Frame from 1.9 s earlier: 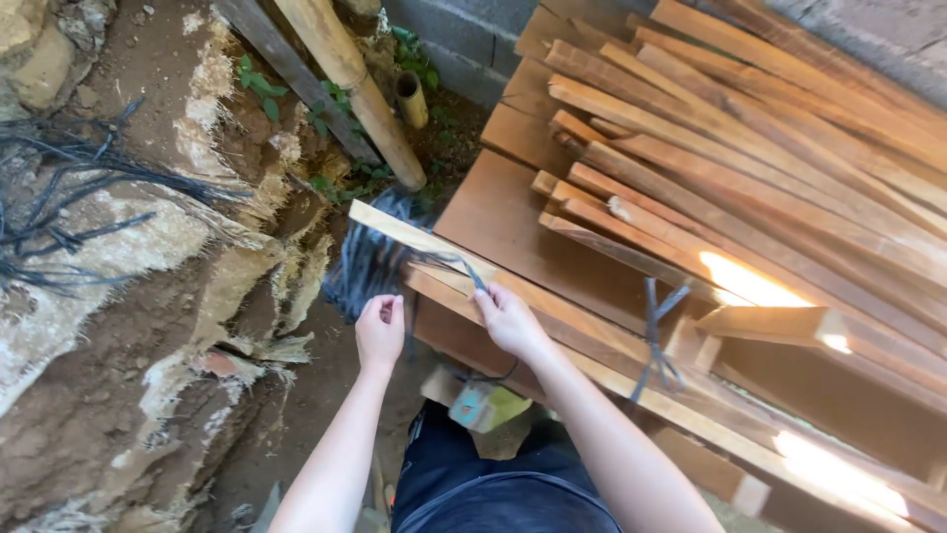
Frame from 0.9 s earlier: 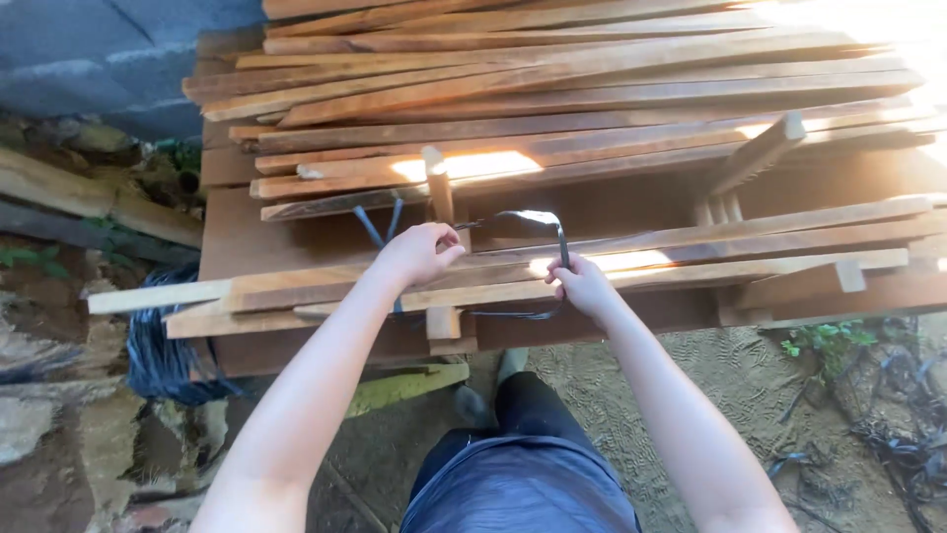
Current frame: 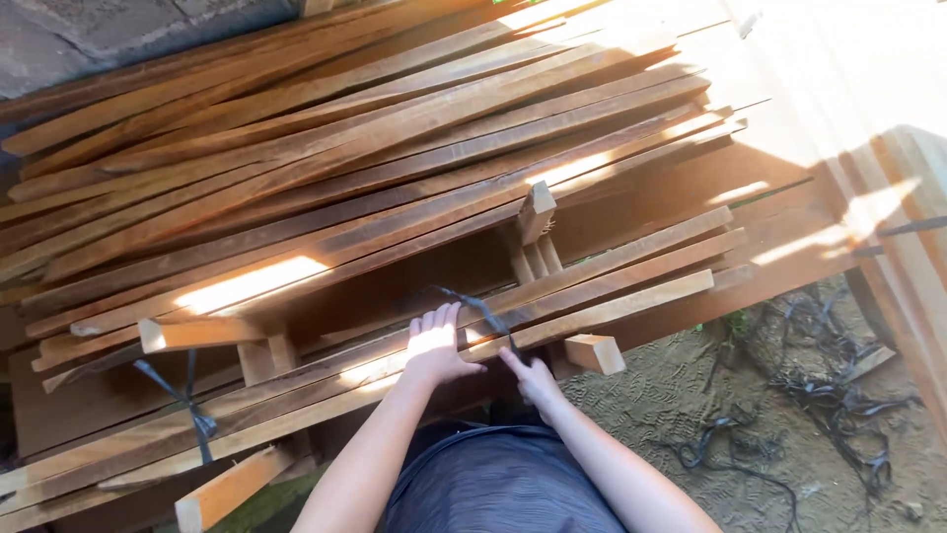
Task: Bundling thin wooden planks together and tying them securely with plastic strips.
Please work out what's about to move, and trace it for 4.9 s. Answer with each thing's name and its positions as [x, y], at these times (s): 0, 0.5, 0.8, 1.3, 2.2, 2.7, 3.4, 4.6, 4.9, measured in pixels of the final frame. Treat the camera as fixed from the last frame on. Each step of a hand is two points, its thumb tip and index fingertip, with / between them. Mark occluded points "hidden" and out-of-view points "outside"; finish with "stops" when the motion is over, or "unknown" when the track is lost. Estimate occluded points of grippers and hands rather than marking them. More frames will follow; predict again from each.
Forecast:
black plastic strip: [503, 332] [522, 329] [521, 324] [517, 319] [525, 327] [470, 334] [529, 406] [469, 296] [469, 260]
left hand: [480, 371]/[456, 301] [483, 373]/[459, 308] [482, 372]/[460, 311] [477, 372]/[459, 306] [487, 365]/[463, 303] [480, 346]/[484, 369] [461, 339]/[448, 316] [478, 292]/[475, 304] [474, 259]/[484, 266]
right hand: [501, 351]/[516, 371] [502, 327]/[501, 350] [506, 323]/[503, 345] [502, 318]/[502, 340] [519, 338]/[517, 340] [504, 366]/[501, 357] [558, 432]/[558, 440] [482, 385]/[487, 383] [502, 374]/[503, 388]

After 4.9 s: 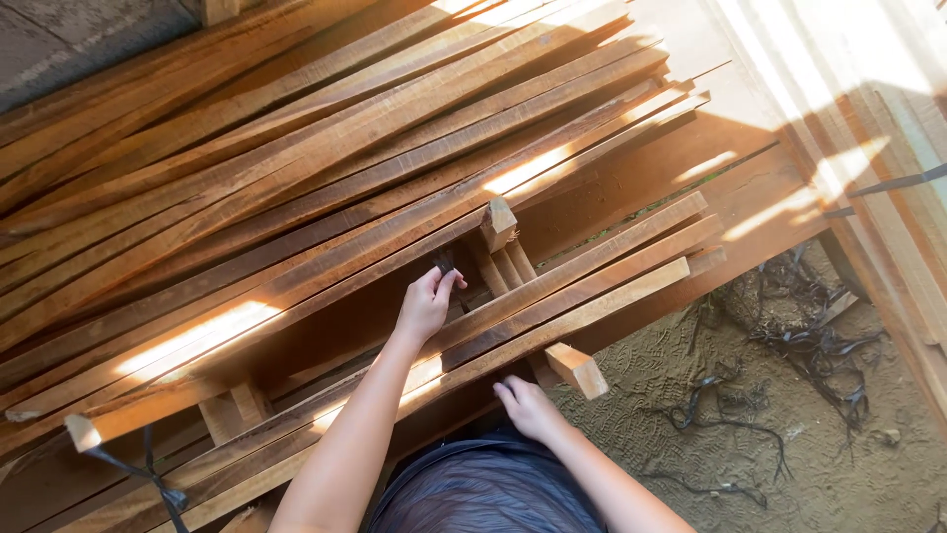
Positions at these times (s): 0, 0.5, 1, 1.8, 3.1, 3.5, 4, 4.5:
black plastic strip: [448, 274] [487, 329] [454, 283] [451, 294] [468, 309] [471, 309] [468, 294] [465, 296]
left hand: [452, 276]/[464, 281] [451, 292]/[457, 296] [436, 281]/[448, 290] [471, 303]/[473, 303] [456, 280]/[467, 290] [470, 292]/[471, 315] [465, 293]/[474, 305] [461, 288]/[472, 299]
right hand: [497, 387]/[501, 399] [505, 298]/[478, 291] [461, 303]/[463, 311] [468, 317]/[476, 309] [475, 331]/[477, 336] [478, 340]/[474, 340] [474, 327]/[471, 329] [470, 325]/[470, 332]

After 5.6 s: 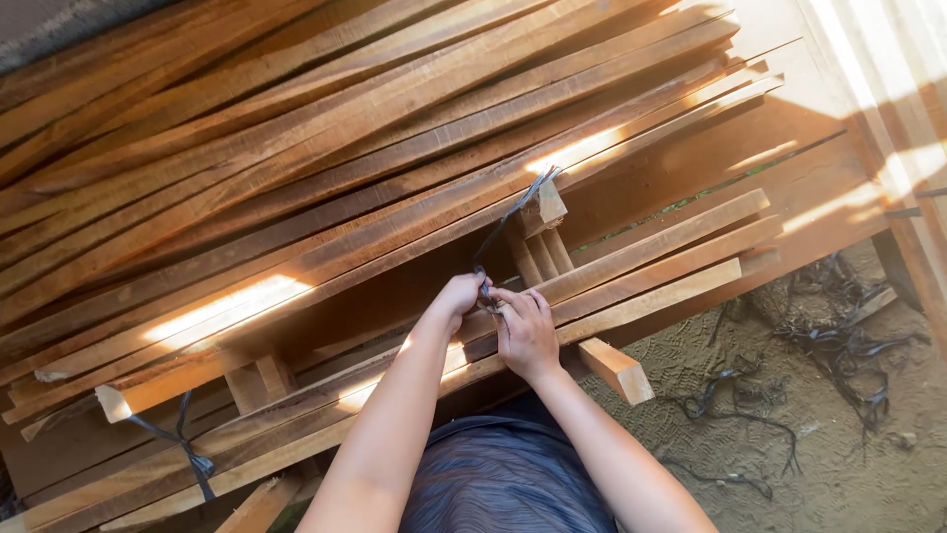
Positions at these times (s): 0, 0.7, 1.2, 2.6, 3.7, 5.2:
black plastic strip: [482, 289] [487, 292] [491, 285] [445, 282] [494, 281] [498, 278]
left hand: [480, 272]/[491, 281] [471, 264]/[489, 275] [493, 289]/[501, 302] [450, 282]/[466, 279] [477, 297]/[483, 293] [488, 278]/[492, 290]
right hand: [492, 312]/[496, 318] [482, 317]/[492, 331] [485, 317]/[492, 331] [502, 292]/[492, 278] [492, 293]/[489, 307] [492, 286]/[493, 294]

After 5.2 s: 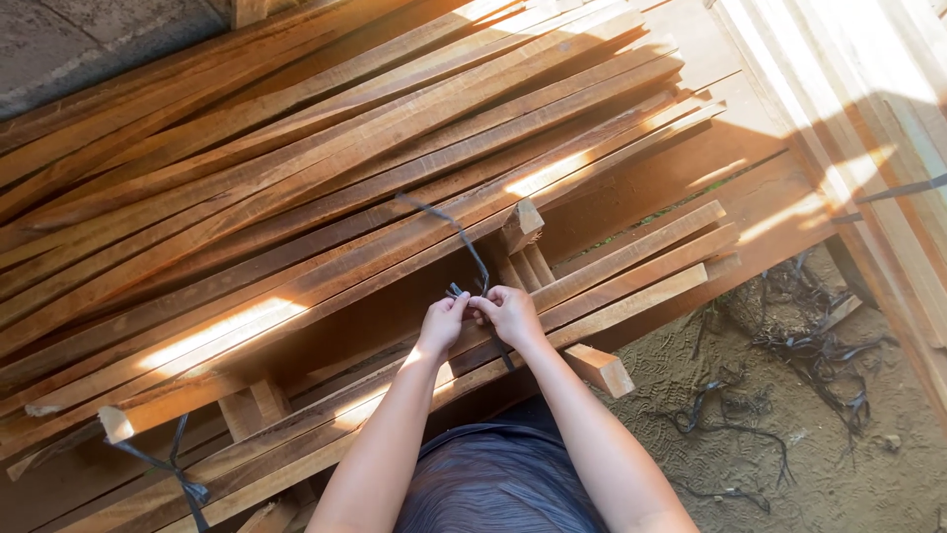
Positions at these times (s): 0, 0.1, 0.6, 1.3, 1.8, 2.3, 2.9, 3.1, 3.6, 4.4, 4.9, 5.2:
black plastic strip: [482, 293] [484, 292] [485, 291] [482, 300] [488, 309] [491, 310] [481, 300] [482, 306] stops
left hand: [473, 294]/[478, 306] [474, 295]/[480, 306] [473, 304]/[474, 307] [482, 313]/[482, 311] [487, 314]/[486, 310] [492, 312]/[491, 311] [481, 289]/[483, 298] [478, 290]/[479, 300] [482, 284]/[486, 294] [477, 282]/[487, 289] stops
right hand: [477, 301]/[478, 308] [476, 298]/[479, 308] [479, 290]/[481, 308] [489, 313]/[478, 309] [490, 322]/[489, 305] [488, 325]/[488, 306] [478, 316]/[489, 325] [489, 334]/[501, 344] [482, 333]/[493, 339] [496, 322]/[492, 321] [493, 316]/[494, 313] [490, 323]/[493, 323]

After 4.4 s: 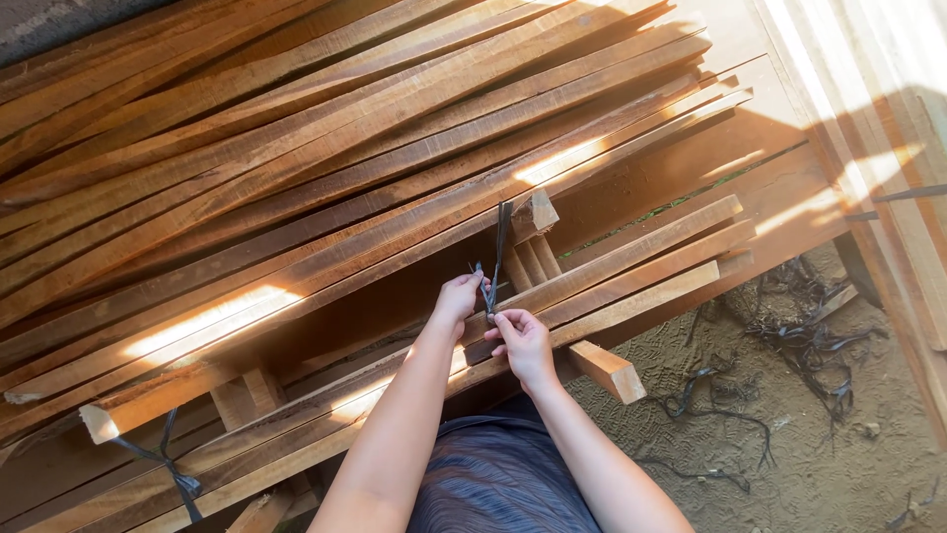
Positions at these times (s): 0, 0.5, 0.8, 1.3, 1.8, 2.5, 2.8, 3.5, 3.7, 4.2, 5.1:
left hand: [478, 273]/[488, 280] [473, 273]/[478, 280] [472, 274]/[481, 280] [470, 273]/[479, 280] [468, 270]/[479, 278] [431, 348]/[417, 334] [417, 422]/[395, 355] [422, 422]/[396, 356] [424, 419]/[389, 361] [420, 420]/[392, 367] [410, 418]/[377, 371]
right hand: [499, 319]/[495, 317] [496, 312]/[497, 309] [493, 319]/[496, 319] [492, 317]/[505, 332] [508, 317]/[513, 330] [449, 408]/[448, 352] [459, 411]/[437, 338] [462, 412]/[434, 339] [456, 413]/[430, 341] [460, 413]/[433, 343] [442, 374]/[445, 333]

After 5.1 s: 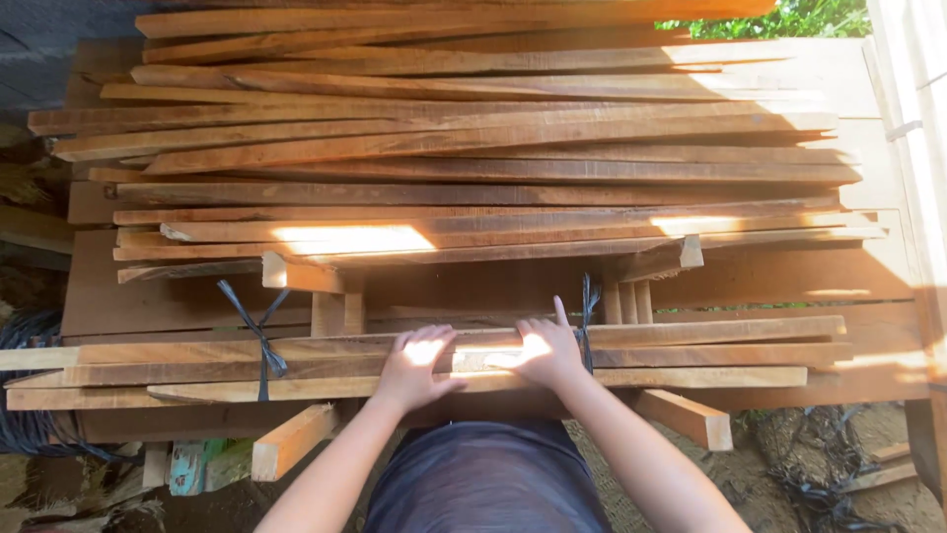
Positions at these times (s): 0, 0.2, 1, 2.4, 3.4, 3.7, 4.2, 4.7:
black plastic strip: [584, 333] [584, 333] [609, 353] [647, 392] [624, 384] [571, 373] hidden hidden
bundle of thin wooden planks: [444, 361] [447, 358] [453, 359] [453, 379] [423, 374] [419, 383] [386, 379] [381, 381]
left hand: [467, 386]/[455, 332] [464, 381]/[443, 328] [456, 388]/[434, 335] [439, 394]/[443, 348] [425, 415]/[411, 405] [270, 487]/[280, 467] [166, 411]/[203, 380] [176, 408]/[205, 390]
right hand: [506, 362]/[520, 327] [504, 353]/[518, 339] [498, 382]/[526, 332] [475, 386]/[512, 367] [461, 366]/[475, 342] [331, 371]/[334, 361] [211, 386]/[261, 365] [224, 391]/[257, 379]

